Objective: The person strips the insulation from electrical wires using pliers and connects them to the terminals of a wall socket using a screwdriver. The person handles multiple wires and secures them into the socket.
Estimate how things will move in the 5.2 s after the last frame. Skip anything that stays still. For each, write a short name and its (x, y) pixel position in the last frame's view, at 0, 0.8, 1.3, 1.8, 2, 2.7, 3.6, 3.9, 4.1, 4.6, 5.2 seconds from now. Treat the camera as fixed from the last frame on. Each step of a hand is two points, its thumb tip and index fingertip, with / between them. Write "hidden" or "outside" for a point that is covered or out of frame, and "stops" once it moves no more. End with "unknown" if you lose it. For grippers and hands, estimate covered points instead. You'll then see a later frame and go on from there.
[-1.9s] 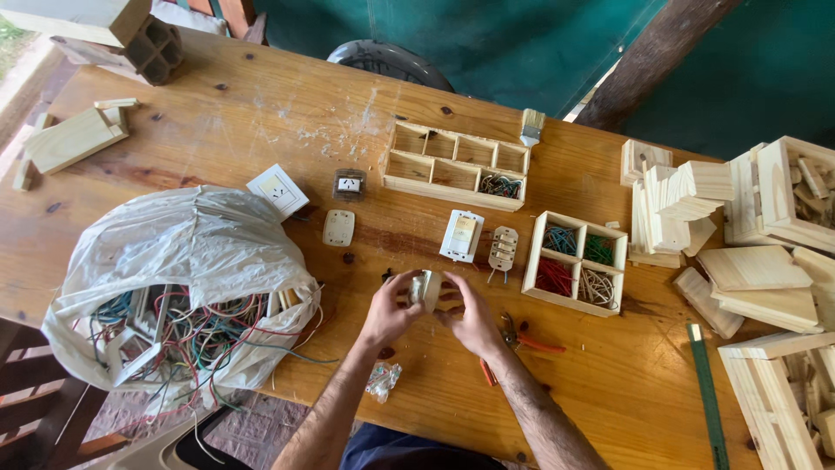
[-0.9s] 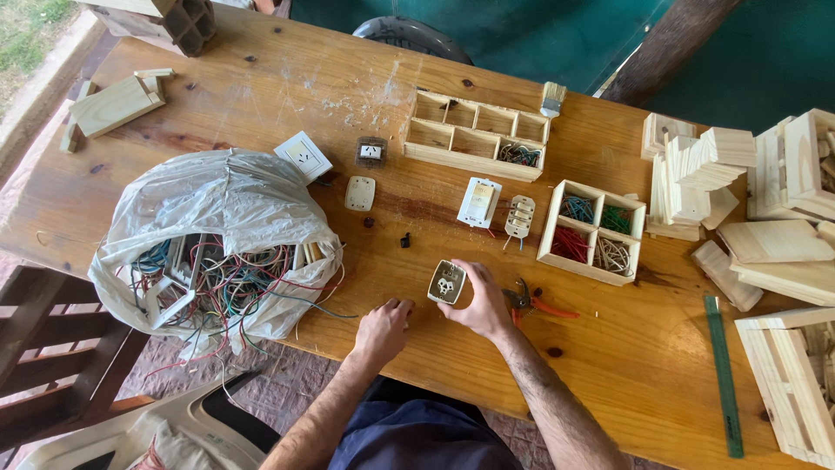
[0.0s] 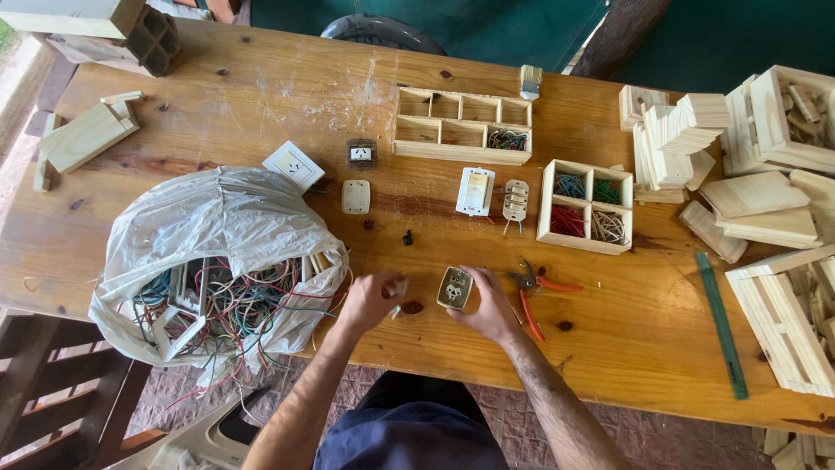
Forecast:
small clear bag of screws: (395, 290) (375, 230) stops
orange-handled screwdriver: (515, 313) (515, 313) (515, 313) (506, 300) stops
left hand: (397, 299)/(403, 281) (450, 296)/(440, 268) (450, 315)/(455, 256) (458, 314)/(464, 264) (459, 314)/(465, 263) (464, 304)/(459, 264) (459, 312)/(460, 263) (457, 314)/(461, 264) (459, 314)/(462, 265) (455, 310)/(451, 261) (401, 290)/(403, 294)
right hand: (450, 316)/(460, 267) (458, 308)/(466, 264) (476, 313)/(489, 266) (502, 313)/(512, 302) (500, 308)/(512, 304) (470, 305)/(475, 280) (468, 312)/(474, 283) (471, 314)/(476, 289) (473, 314)/(478, 290) (479, 302)/(476, 283) (428, 292)/(425, 285)

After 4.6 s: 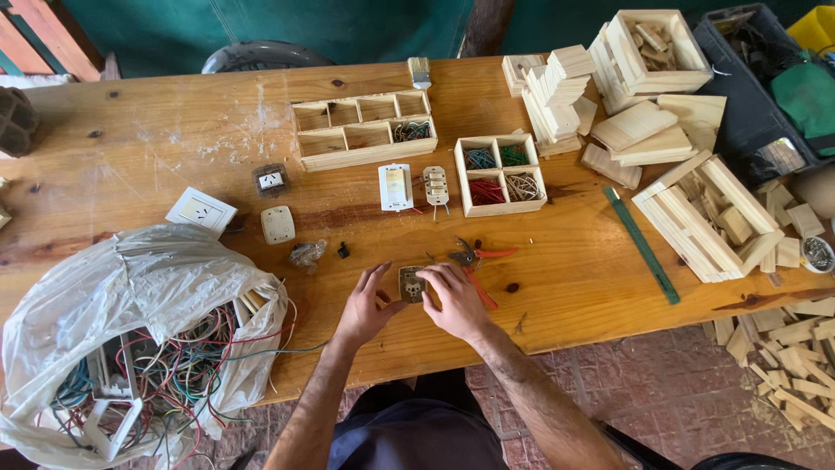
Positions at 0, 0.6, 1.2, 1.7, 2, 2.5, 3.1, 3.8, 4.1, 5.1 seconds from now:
green wire: hidden hidden hidden hidden hidden (234, 382) (267, 355) (288, 337) (284, 339) (312, 286)
white plastic bag of wires: (141, 342) (141, 342) (141, 342) (141, 342) (141, 342) (141, 342) (141, 342) (172, 341) (171, 332) (165, 339)
left hand: (408, 307)/(391, 262) (350, 305)/(353, 308) (288, 354)/(278, 351) (222, 403)/(215, 401) (207, 416)/(185, 416) (245, 386)/(242, 384) (244, 379)/(225, 357) (252, 351)/(231, 330) (247, 338)/(226, 317) (274, 326)/(285, 317)
right hand: (427, 292)/(417, 275) (375, 298)/(370, 292) (282, 332)/(275, 330) (276, 361)/(273, 359) (252, 380)/(240, 374) (246, 382)/(231, 383) (265, 363)/(267, 364) (315, 341)/(315, 342) (311, 353)/(312, 354) (472, 281)/(478, 244)

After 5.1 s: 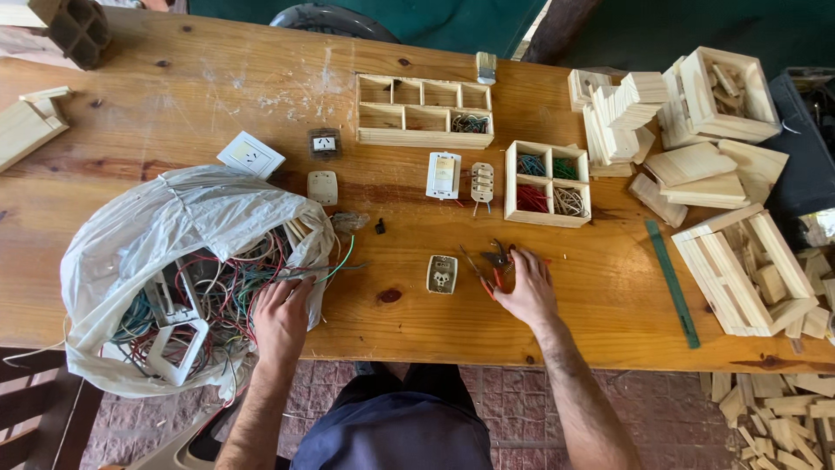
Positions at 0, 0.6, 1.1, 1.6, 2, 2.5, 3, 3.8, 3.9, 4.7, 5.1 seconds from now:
orange-handled pliers: (502, 262) (516, 251) (372, 292) (353, 290) (349, 293) (347, 292) (347, 295) (370, 278) (371, 279) (397, 288) (457, 283)
green wire: (346, 256) (343, 246) (329, 236) (325, 244) (334, 243) (333, 244) (333, 244) (298, 260) (285, 247) (344, 255) (419, 247)
left hand: (302, 287)/(314, 281) (322, 275)/(322, 275) (309, 274)/(312, 272) (310, 279)/(312, 273) (317, 278)/(320, 277) (315, 279)/(319, 273) (313, 277)/(317, 276) (310, 277)/(313, 277) (293, 268)/(295, 252) (345, 253)/(348, 250) (431, 249)/(431, 245)
right hand: (499, 285)/(513, 249) (511, 286)/(530, 253) (369, 304)/(374, 295) (346, 301)/(357, 295) (342, 304)/(351, 296) (341, 303)/(351, 297) (340, 308)/(351, 301) (362, 291)/(374, 293) (364, 293)/(375, 294) (385, 298)/(395, 294) (444, 289)/(455, 284)

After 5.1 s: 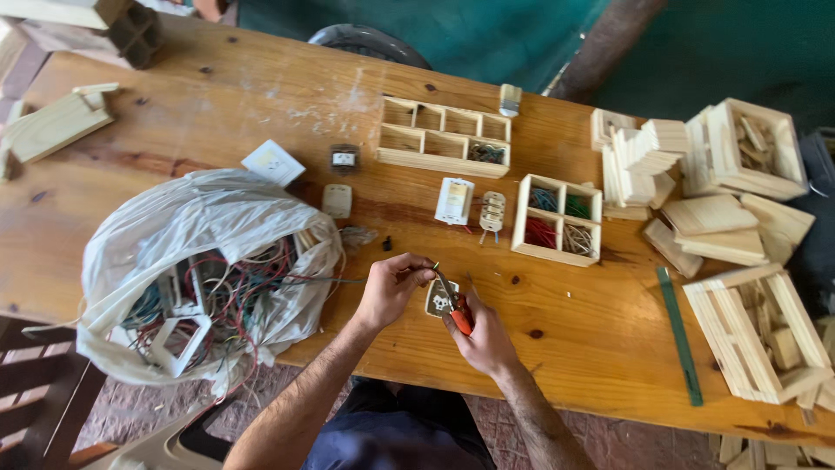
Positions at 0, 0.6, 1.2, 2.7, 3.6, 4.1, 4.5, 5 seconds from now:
orange-handled pliers: (455, 308) (519, 295) (515, 278) (494, 288) (501, 288) (504, 287) (504, 288) (516, 279)
green wire: (423, 268) (497, 261) (476, 260) (474, 261) (480, 264) (482, 262) (482, 261) (494, 273)
left hand: (433, 272)/(434, 268) (504, 268)/(502, 257) (498, 278)/(480, 244) (473, 261)/(478, 266) (481, 269)/(479, 282) (481, 263)/(485, 267) (480, 261)/(488, 267) (490, 274)/(494, 284)
right hand: (441, 313)/(454, 308) (507, 309)/(512, 303) (495, 297)/(502, 299) (485, 299)/(490, 298) (486, 303)/(497, 301) (488, 297)/(498, 296) (487, 298)/(494, 298) (488, 298)/(492, 305)

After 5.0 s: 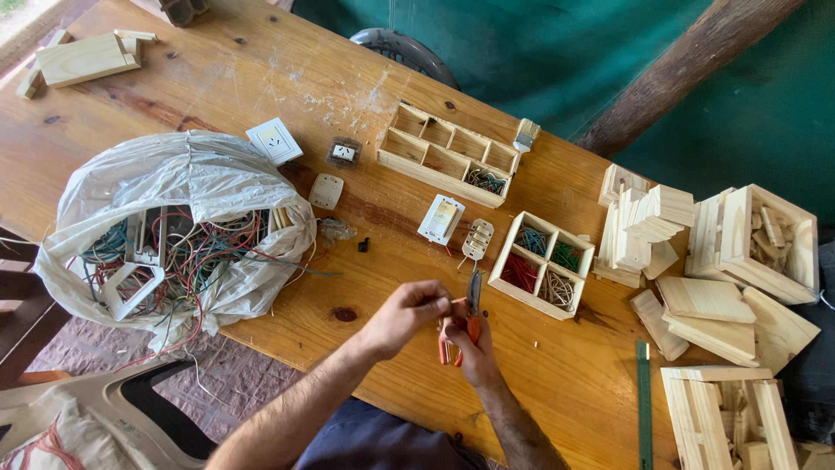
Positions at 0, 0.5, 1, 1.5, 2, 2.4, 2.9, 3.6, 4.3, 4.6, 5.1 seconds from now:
cream wall socket box: (407, 315) (407, 315) (407, 315) (407, 315) (407, 315) (407, 315) (401, 315) (413, 299) stops
orange-handled pliers: (472, 313) (470, 315) (490, 327) (490, 319) stops
green wire: (453, 302) (437, 290) (401, 291) (402, 308) (412, 318) (414, 317) (380, 321) (389, 309) stops
left hand: (449, 301)/(449, 313) (435, 285)/(440, 297) (401, 294)/(404, 295) (404, 316)/(406, 311) (416, 327)/(411, 317) (409, 317)/(415, 317) (383, 321)/(383, 317) (391, 312)/(395, 304) stops
right hand: (442, 326)/(444, 335) (459, 329)/(461, 323) (477, 335)/(503, 317) (439, 308)/(439, 299) (412, 308)/(413, 309) (418, 304)/(414, 307) (394, 349)/(399, 290) (410, 323)/(417, 274) stops

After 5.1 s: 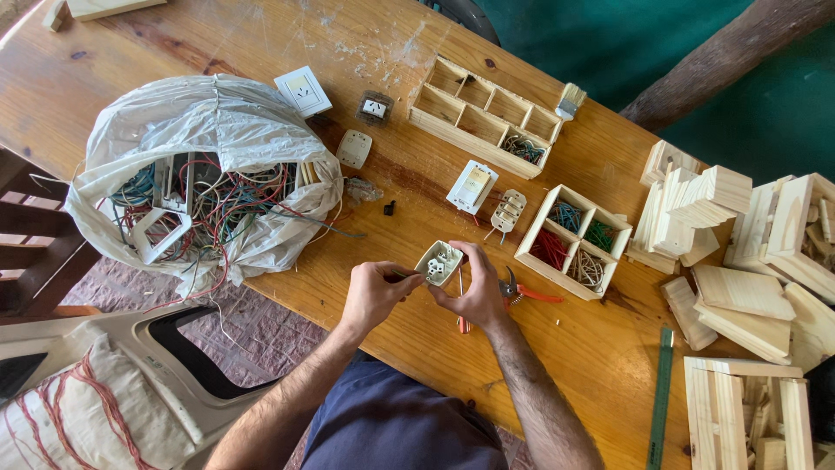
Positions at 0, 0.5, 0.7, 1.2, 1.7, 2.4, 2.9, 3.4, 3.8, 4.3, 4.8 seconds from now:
cream wall socket box: (438, 264) (441, 265) (442, 267) (442, 268) (442, 273) (443, 271) (451, 269) (449, 276) (447, 282) (452, 286) (455, 284)
green wire: (412, 274) (416, 280) (417, 284) (415, 282) (416, 283) (417, 282) (418, 272) (433, 283) (431, 289) stops
left hand: (420, 279)/(417, 274) (422, 280)/(420, 274) (427, 285)/(424, 280) (427, 282)/(421, 278) (421, 287)/(420, 282) (425, 284)/(419, 284) (437, 298)/(422, 251) (434, 281)/(433, 276) (437, 292)/(429, 288) (442, 298)/(432, 290) (439, 296)/(425, 289)
right hand: (429, 289)/(450, 241) (429, 289)/(454, 242) (432, 288)/(455, 243) (431, 292)/(456, 246) (429, 296)/(455, 251) (428, 296)/(458, 250) (440, 296)/(470, 246) (438, 305)/(461, 250) stops

